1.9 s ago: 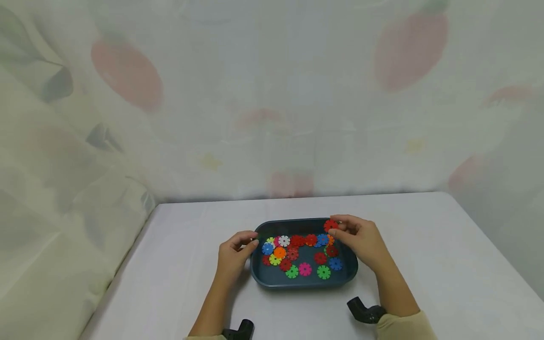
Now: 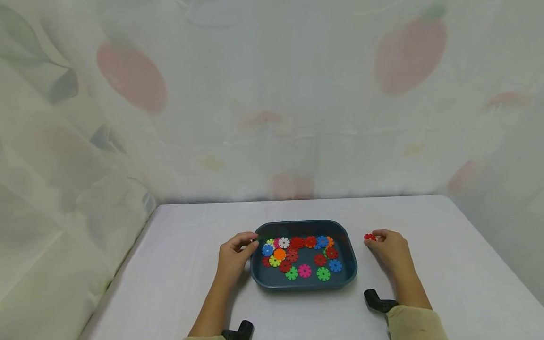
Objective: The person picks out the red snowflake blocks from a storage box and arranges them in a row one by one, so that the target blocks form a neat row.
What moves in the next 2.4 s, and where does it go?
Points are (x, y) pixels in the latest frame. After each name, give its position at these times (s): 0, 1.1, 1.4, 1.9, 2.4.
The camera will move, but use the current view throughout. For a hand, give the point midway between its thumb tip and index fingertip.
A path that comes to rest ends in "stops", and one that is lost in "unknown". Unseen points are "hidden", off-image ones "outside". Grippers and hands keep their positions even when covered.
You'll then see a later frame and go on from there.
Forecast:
right hand: (366, 239) (366, 238) (365, 237) (352, 224) (310, 248)

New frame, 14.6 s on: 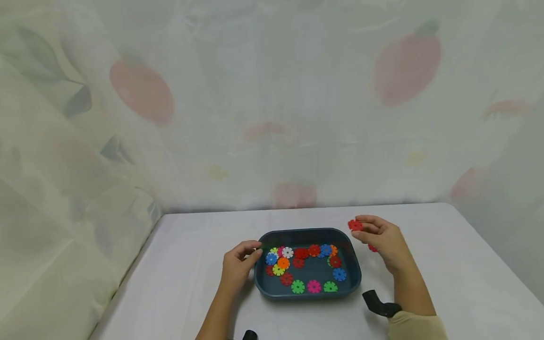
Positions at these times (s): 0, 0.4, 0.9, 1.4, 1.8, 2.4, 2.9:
red snowflake block: (354, 225) (398, 233) (409, 241) stops
right hand: (349, 226) (394, 231) (406, 241) (405, 246) (406, 245) (403, 230) (340, 219)

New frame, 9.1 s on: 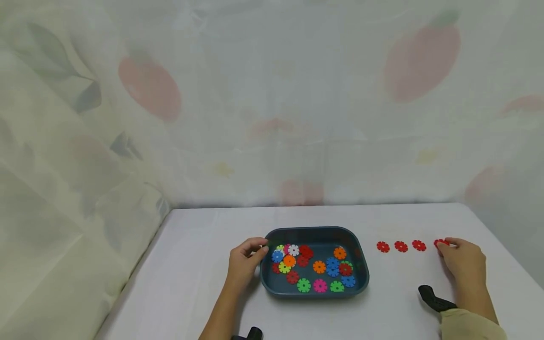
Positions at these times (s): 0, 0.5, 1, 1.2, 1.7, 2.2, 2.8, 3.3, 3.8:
red snowflake block: (345, 269) (345, 269) (345, 269) (345, 269) hidden hidden (327, 276) (323, 267) (323, 259)
right hand: (441, 243) (440, 245) (405, 224) (363, 229) (320, 271) (325, 275) (317, 279) (312, 273) (313, 262)

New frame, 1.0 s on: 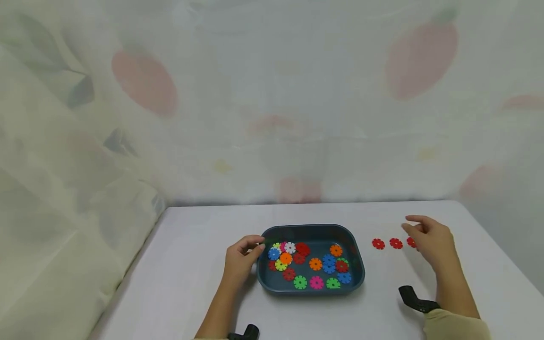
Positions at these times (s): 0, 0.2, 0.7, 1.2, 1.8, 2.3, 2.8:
red snowflake block: (342, 266) (342, 266) hidden hidden (323, 274) (320, 265) (319, 256)
right hand: (401, 222) (359, 227) (317, 268) (321, 272) (314, 276) (308, 270) (310, 259)

